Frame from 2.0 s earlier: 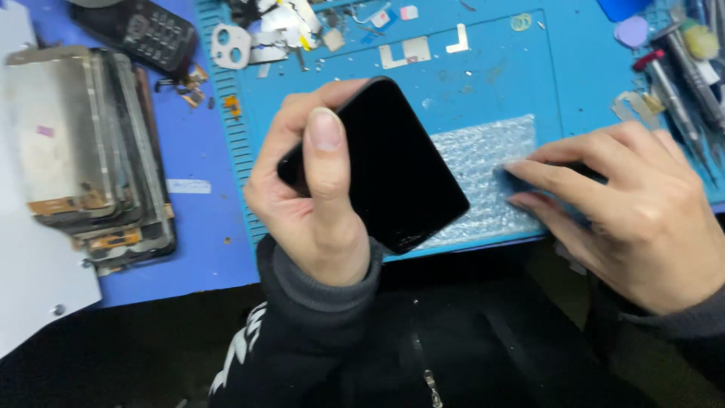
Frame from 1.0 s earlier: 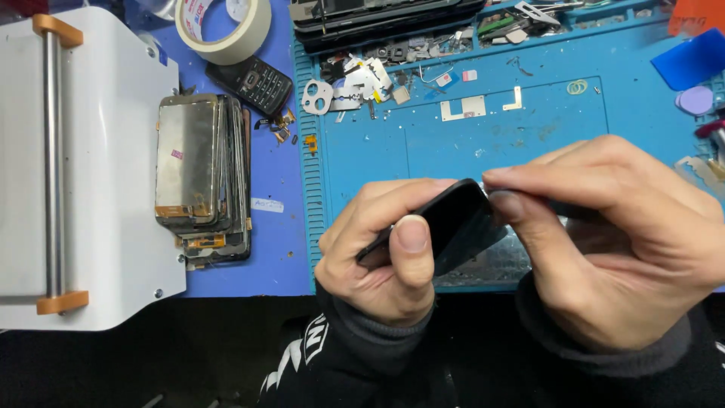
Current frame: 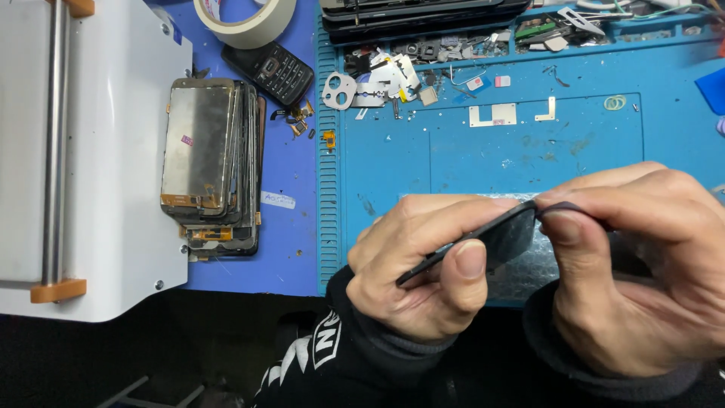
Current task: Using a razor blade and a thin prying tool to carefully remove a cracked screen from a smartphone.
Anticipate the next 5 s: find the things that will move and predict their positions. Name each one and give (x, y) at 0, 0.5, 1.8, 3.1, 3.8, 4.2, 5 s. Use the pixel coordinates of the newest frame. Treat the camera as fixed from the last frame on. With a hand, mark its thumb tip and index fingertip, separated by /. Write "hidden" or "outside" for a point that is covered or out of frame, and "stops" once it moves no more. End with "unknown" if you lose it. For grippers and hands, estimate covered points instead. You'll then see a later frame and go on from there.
black smartphone with cracked screen: (481, 240) (478, 241) (480, 260) (486, 242) (489, 253) (494, 249) (497, 255)
thin dark flat prying tool: (583, 218) (581, 239) (581, 256) (573, 242) (575, 257) (581, 257) (603, 242)
left hand: (481, 237)/(490, 214) (484, 235)/(493, 198) (494, 234)/(495, 201) (497, 230)/(496, 201) (502, 239)/(495, 201) (494, 234)/(494, 207) (492, 241)/(499, 219)
right hand: (566, 210)/(582, 221) (553, 208)/(566, 190) (545, 205)/(579, 200) (537, 205)/(572, 191) (539, 219)/(565, 210) (542, 223)/(565, 215) (561, 225)/(582, 221)

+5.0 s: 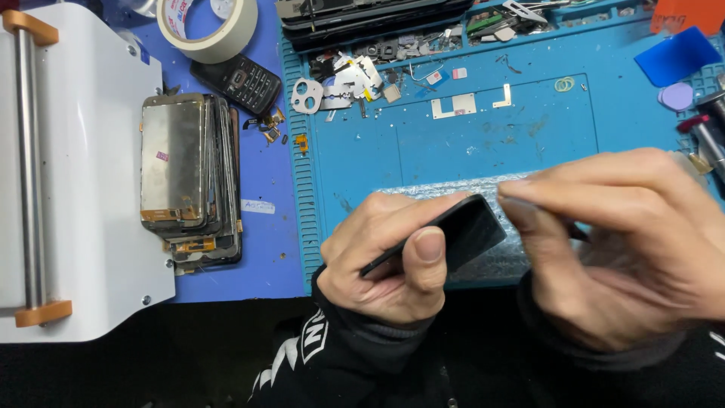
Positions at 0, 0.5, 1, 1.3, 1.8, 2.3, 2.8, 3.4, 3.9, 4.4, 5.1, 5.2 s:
black smartphone with cracked screen: (445, 237) (442, 237) (438, 240) (434, 236) (437, 233) (435, 239) (436, 243) (441, 235) (449, 231) (432, 221) (434, 232) (435, 234)
thin dark flat prying tool: (546, 215) (535, 229) (530, 235) (526, 236) (526, 257) (530, 237) (531, 239) (535, 256) (534, 247) (532, 249) (527, 253) (529, 256)
left hand: (436, 223)/(447, 203) (438, 220)/(447, 201) (446, 225)/(457, 209) (443, 218)/(452, 196) (447, 218)/(453, 201) (456, 224)/(458, 207) (457, 230)/(461, 204) (454, 216)/(456, 204) (455, 216)/(458, 199) (478, 217)/(458, 200) (487, 219)/(463, 217) (488, 222)/(463, 217)
right hand: (509, 203)/(524, 197) (512, 204)/(517, 190) (508, 226)/(512, 206) (507, 218)/(505, 199) (508, 205)/(509, 200) (514, 218)/(521, 196) (511, 210)/(521, 196) (504, 216)/(510, 202) (503, 209)/(516, 195) (501, 208)/(514, 196) (505, 216)/(519, 209) (503, 213)/(517, 205)

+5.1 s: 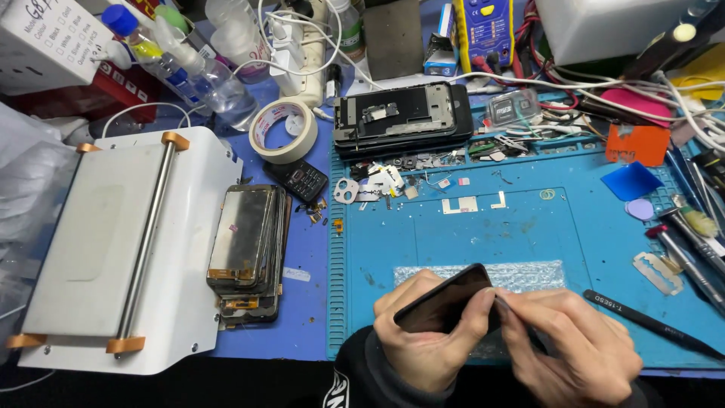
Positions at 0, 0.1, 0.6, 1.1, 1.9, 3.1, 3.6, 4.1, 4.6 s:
black smartphone with cracked screen: (449, 304) (449, 305) (427, 290) (433, 294) (433, 295) (432, 304) stops
thin dark flat prying tool: (528, 326) (529, 329) (525, 297) (518, 293) (508, 309) (500, 314) (506, 313) (505, 324) (517, 332)
left hand: (490, 295)/(471, 292) (492, 297)/(471, 292) (451, 269)/(444, 281) (459, 281)/(449, 269) (467, 286)/(453, 278) (462, 287)/(451, 286) (463, 290)/(450, 291) (455, 285)/(448, 289) (458, 288)/(447, 287)
right hand: (508, 295)/(516, 288) (506, 292)/(514, 285) (503, 283)/(508, 270) (491, 286)/(507, 274) (492, 292)/(495, 276) (475, 279)/(488, 274) (477, 281)/(490, 276) (483, 291)/(492, 285) (494, 302)/(502, 300)

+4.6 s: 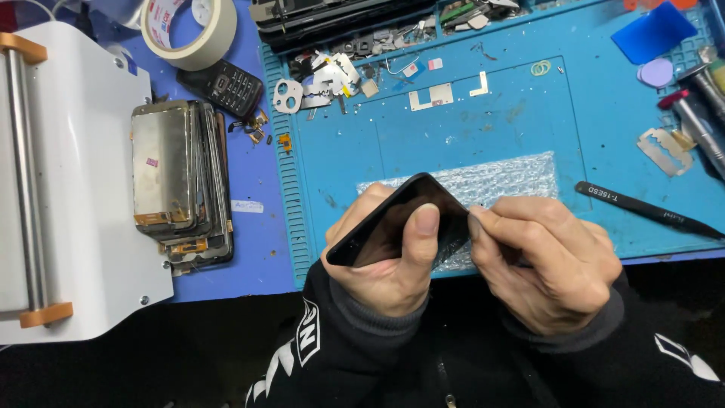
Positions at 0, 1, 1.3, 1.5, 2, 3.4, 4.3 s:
black smartphone with cracked screen: (404, 224) (410, 235) (408, 236) (406, 238) (407, 236) (409, 227) (389, 206)
thin dark flat prying tool: (502, 247) (499, 240) (497, 245) (495, 247) (500, 248) (510, 243) (526, 211)
left hand: (431, 203)/(418, 203) (449, 216)/(435, 214) (449, 217)/(433, 217) (449, 219)/(432, 219) (444, 217)/(430, 216) (439, 207)/(430, 202) (368, 170)/(378, 199)
right hand: (475, 214)/(485, 212) (465, 203)/(482, 194) (466, 208)/(478, 191) (458, 209)/(476, 197) (463, 209)/(481, 200) (479, 215)/(495, 205) (499, 209)/(504, 183)

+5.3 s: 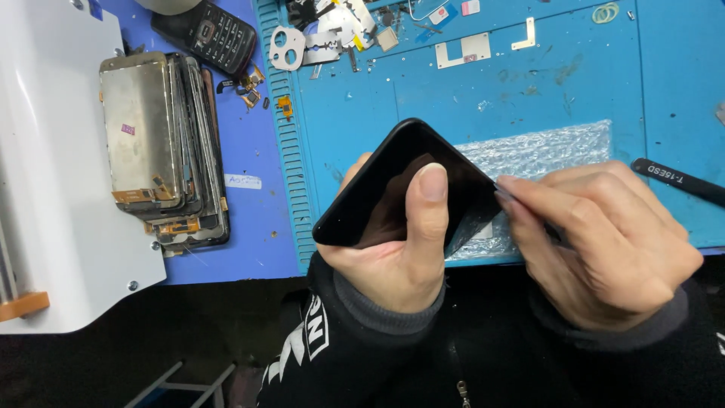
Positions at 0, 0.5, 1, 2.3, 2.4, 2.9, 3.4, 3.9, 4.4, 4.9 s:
black smartphone with cracked screen: (408, 193) (420, 188) (414, 180) (412, 190) (412, 188) (419, 190) (426, 194) (409, 184) (408, 195) (396, 181)
thin dark flat prying tool: (542, 222) (541, 225) (530, 225) (523, 207) (523, 215) (524, 225) (536, 232) (532, 214) (529, 213) outside
left hand: (437, 173)/(425, 164) (451, 175)/(445, 163) (464, 165)/(442, 142) (463, 181)/(446, 156) (462, 177)/(446, 163) (461, 177)/(449, 156) (472, 185)/(458, 172) (456, 174)/(432, 132) (459, 184)/(431, 152) (417, 164)/(406, 187)
right hand: (509, 192)/(513, 173) (513, 194)/(515, 180) (504, 189)/(516, 186) (483, 161)/(505, 144) (489, 166)/(508, 157) (504, 207)/(514, 192) (504, 195)/(518, 183) (510, 181)/(520, 169) (506, 177)/(525, 155) outside

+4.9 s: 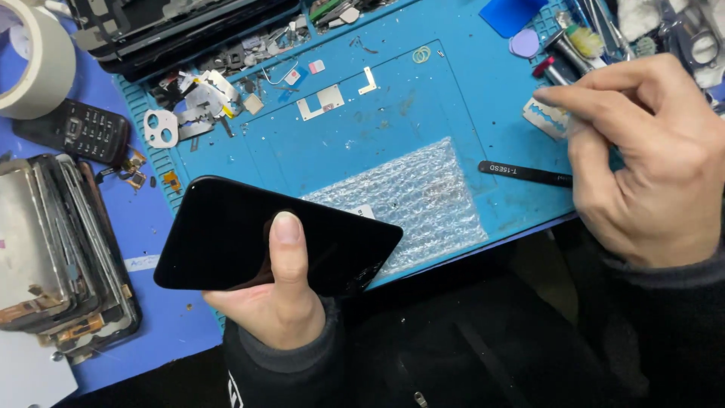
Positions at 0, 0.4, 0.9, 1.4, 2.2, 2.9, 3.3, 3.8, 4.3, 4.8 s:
black smartphone with cracked screen: (275, 238) (269, 235) (285, 242) (284, 242) (279, 242) (296, 243) (300, 233) (293, 244) stops
thin dark flat prying tool: (589, 134) (568, 119) (566, 140) (565, 142) (494, 84) (494, 84) (494, 84) (494, 84) hidden hidden
double-edged razor blade: (547, 117) (547, 117) (547, 117) (547, 117) (528, 129) (514, 125) (452, 169) (366, 185) (364, 194) (366, 191)
left hand: (288, 219)/(289, 240) (286, 216)/(284, 238) (298, 219)/(289, 229) (297, 217)/(291, 234) (298, 220)/(293, 231) (306, 213)/(304, 213) (311, 215)/(301, 206) (313, 231)/(312, 236) (309, 224)/(315, 225) (314, 225)/(313, 213)
right hand: (591, 117)/(561, 100) (588, 127)/(573, 103) (547, 153)/(568, 121) (558, 161)/(563, 145) (540, 141)/(555, 120) (520, 131)/(533, 113) (464, 170)/(475, 146) (365, 194)/(351, 168) (365, 199)/(365, 189) (368, 206)/(365, 187)

